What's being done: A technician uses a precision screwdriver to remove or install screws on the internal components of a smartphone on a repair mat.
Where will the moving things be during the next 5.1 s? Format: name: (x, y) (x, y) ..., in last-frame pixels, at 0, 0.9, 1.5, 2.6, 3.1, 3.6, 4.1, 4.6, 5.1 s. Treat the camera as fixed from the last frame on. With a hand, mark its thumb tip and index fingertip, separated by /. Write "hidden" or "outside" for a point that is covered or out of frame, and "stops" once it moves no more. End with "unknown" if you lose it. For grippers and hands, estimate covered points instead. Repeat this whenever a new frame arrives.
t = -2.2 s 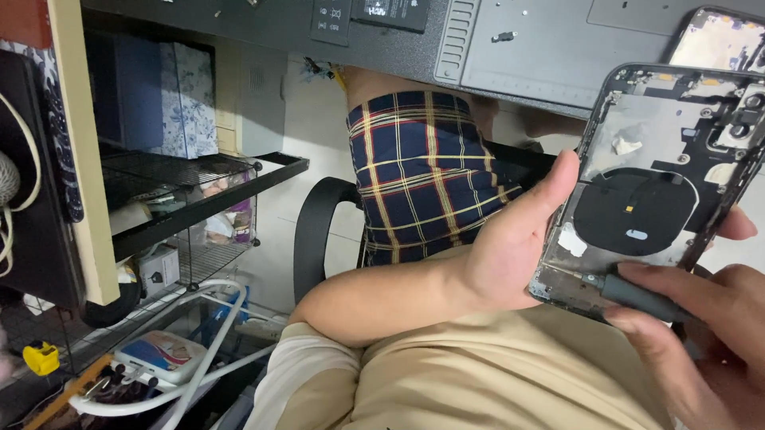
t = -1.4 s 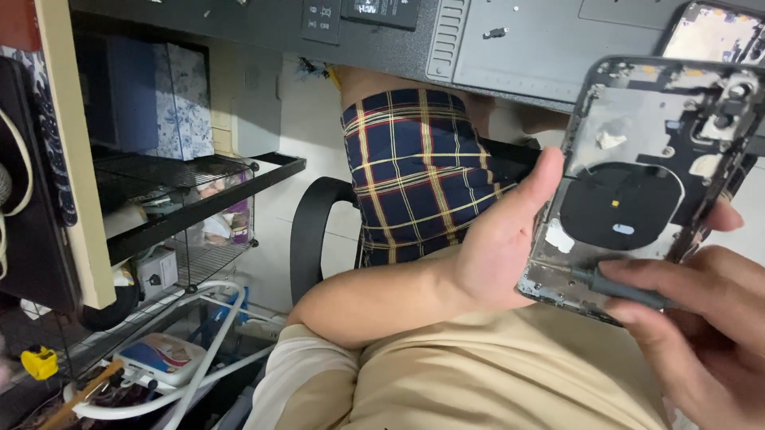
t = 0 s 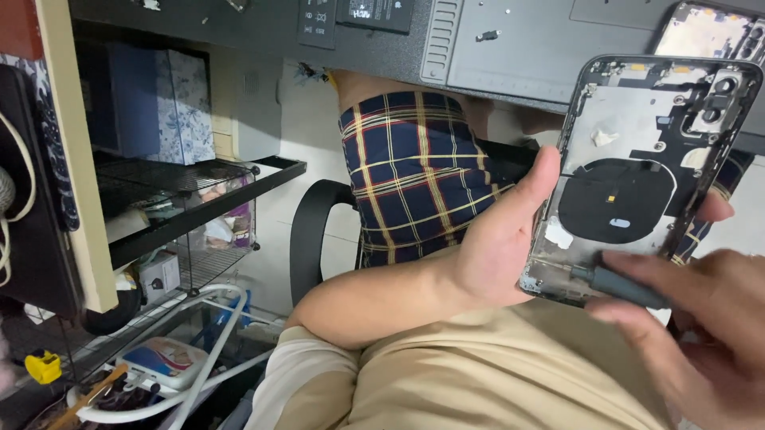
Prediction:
open phone housing with black charging coil and white stickers: (631, 186) (615, 177) (397, 95) (411, 112) (405, 123) (373, 92) (530, 197) (656, 216) (693, 217)
gray precision screwdriver: (624, 287) (646, 297) (596, 125) (606, 87) (591, 98) (576, 109) (667, 325) (635, 289) (698, 289)
left hand: (556, 150)/(657, 196) (530, 139)/(627, 164) (334, 98)/(436, 64) (337, 106)/(466, 82) (331, 106)/(462, 90) (297, 71)/(428, 69) (456, 149)/(559, 173) (562, 160)/(662, 206) (606, 158)/(673, 174)
right hand: (592, 314)/(618, 255) (618, 319)/(635, 277) (583, 123)/(596, 110) (631, 118)/(601, 66) (604, 123)/(575, 66) (595, 138)/(596, 116) (646, 340)/(653, 329) (636, 315)/(655, 272) (689, 312)/(720, 268)

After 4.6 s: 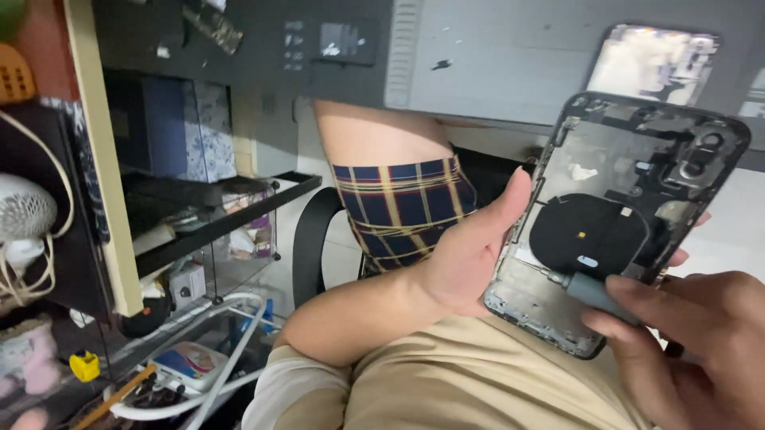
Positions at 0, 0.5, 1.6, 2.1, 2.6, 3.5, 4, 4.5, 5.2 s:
open phone housing with black charging coil and white stickers: (605, 225) (643, 225) (620, 215) (600, 213) (597, 213) (587, 212) (586, 210) (579, 204) (577, 202)
gray precision screwdriver: (598, 295) (639, 294) (619, 284) (598, 283) (607, 277) (583, 279) (593, 272) (584, 270) (583, 268)
left hand: (521, 173)/(607, 215) (554, 170)/(627, 183) (531, 166)/(604, 182) (520, 172)/(603, 218) (517, 174)/(589, 195) (513, 172)/(592, 185) (513, 169)/(590, 184) (510, 167)/(588, 179) (512, 165)/(595, 183)
right hand: (598, 321)/(616, 279) (632, 316)/(659, 274) (614, 298)/(638, 264) (583, 299)/(604, 258) (604, 306)/(638, 280) (583, 308)/(587, 263) (574, 302)/(584, 246) (564, 292)/(575, 239) (568, 291)/(573, 244)

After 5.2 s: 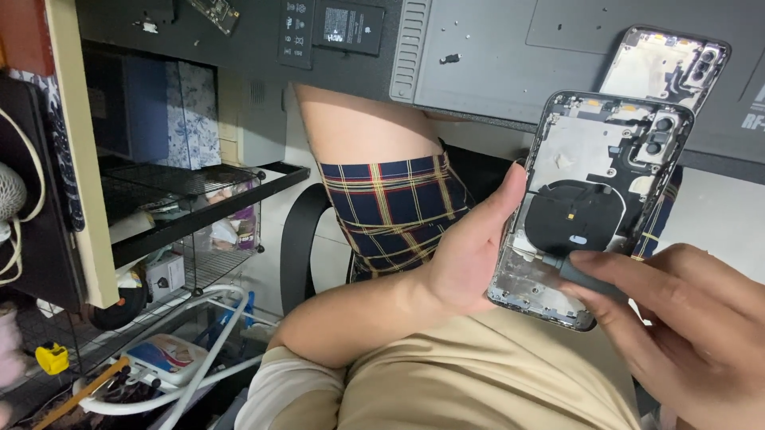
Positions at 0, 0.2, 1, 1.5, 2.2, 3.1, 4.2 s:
left hand: (520, 169)/(604, 190) (520, 168)/(606, 194) (518, 165)/(608, 197) (516, 165)/(600, 187) (516, 167)/(603, 188) (518, 171)/(597, 194) (509, 167)/(587, 187)

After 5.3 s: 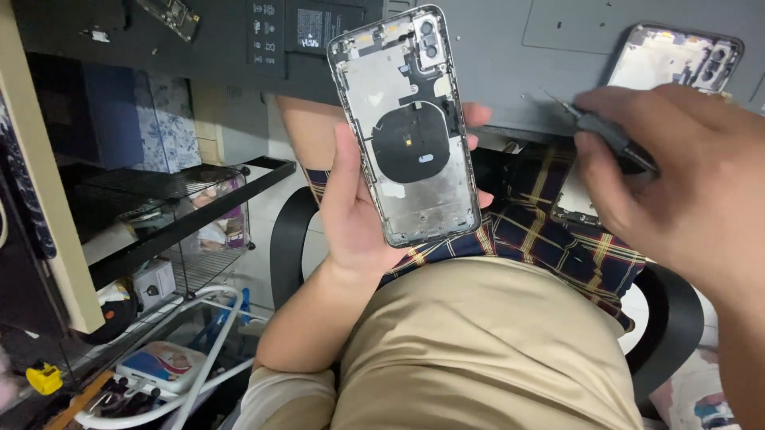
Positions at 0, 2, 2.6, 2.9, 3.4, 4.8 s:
open phone housing with black charging coil and white stickers: (405, 127) (567, 220) (588, 228) (586, 226) (585, 215) (579, 208)
gray precision screwdriver: (610, 136) (626, 286) (580, 279) (578, 276) (565, 269) (584, 271)
left hand: (343, 124)/(438, 85) (499, 170)/(580, 199) (513, 181)/(579, 205) (513, 181)/(587, 212) (502, 177)/(547, 177) (501, 172)/(568, 186)
right hand: (592, 131)/(586, 106) (644, 310)/(651, 263) (570, 296)/(595, 258) (570, 292)/(593, 254) (581, 292)/(578, 259) (572, 294)/(575, 246)

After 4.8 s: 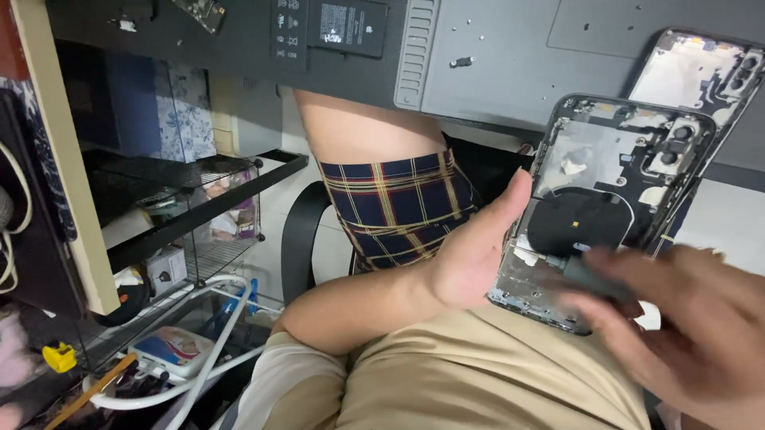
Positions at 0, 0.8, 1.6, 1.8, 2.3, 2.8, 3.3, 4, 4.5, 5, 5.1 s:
open phone housing with black charging coil and white stickers: (593, 215) (596, 211) (591, 208) (593, 211) (586, 205) (587, 209) (589, 210) (380, 120) (396, 116) (440, 136) (486, 161)
gray precision screwdriver: (596, 278) (593, 275) (593, 276) (594, 275) (588, 273) (596, 276) (593, 278) (652, 140) (653, 150) (655, 160) (646, 231)
left hand: (516, 176)/(583, 192) (526, 174)/(619, 211) (520, 172)/(616, 209) (522, 173)/(618, 205) (512, 169)/(593, 192) (509, 170)/(587, 183) (514, 173)/(608, 202) (310, 132)/(430, 73) (327, 123)/(455, 80) (370, 127)/(498, 118) (408, 129)/(537, 167)
right hand: (583, 301)/(588, 254) (581, 287)/(587, 239) (579, 295)/(587, 244) (580, 290)/(588, 244) (571, 291)/(594, 250) (563, 310)/(596, 244) (577, 296)/(586, 245) (617, 141)/(631, 111) (618, 127)/(579, 76) (628, 187)/(625, 148) (622, 251)/(597, 246)

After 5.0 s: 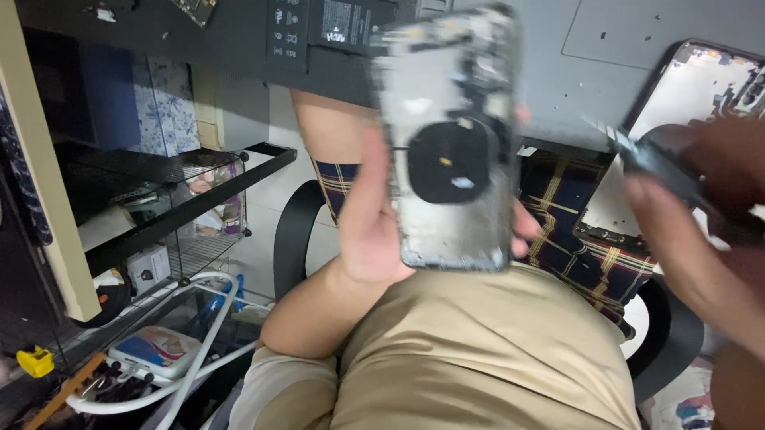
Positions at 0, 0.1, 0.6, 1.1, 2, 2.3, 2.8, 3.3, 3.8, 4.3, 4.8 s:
open phone housing with black charging coil and white stickers: (449, 143) (496, 169) (569, 216) (570, 215) (574, 210) (570, 210) (570, 214) (571, 214) (568, 212) stops
gray precision screwdriver: (660, 168) (647, 238) (568, 268) (563, 265) (559, 263) (562, 266) (571, 265) (578, 266) (578, 266) (577, 267) (580, 273)
left hand: (376, 132)/(509, 125) (415, 133)/(548, 177) (486, 167)/(568, 205) (485, 166)/(566, 200) (492, 176)/(531, 177) (483, 222)/(497, 175) (491, 171)/(551, 174) (490, 172)/(548, 184) (488, 206)/(500, 176) (490, 171)/(538, 184) (491, 197)/(494, 168)
right hand: (632, 196)/(629, 156) (623, 258)/(597, 251) (560, 300)/(584, 244) (551, 290)/(578, 240) (564, 300)/(581, 254) (550, 297)/(582, 255) (557, 296)/(575, 247) (559, 295)/(576, 244) (550, 305)/(571, 240) (562, 295)/(568, 234) (581, 299)/(566, 240)

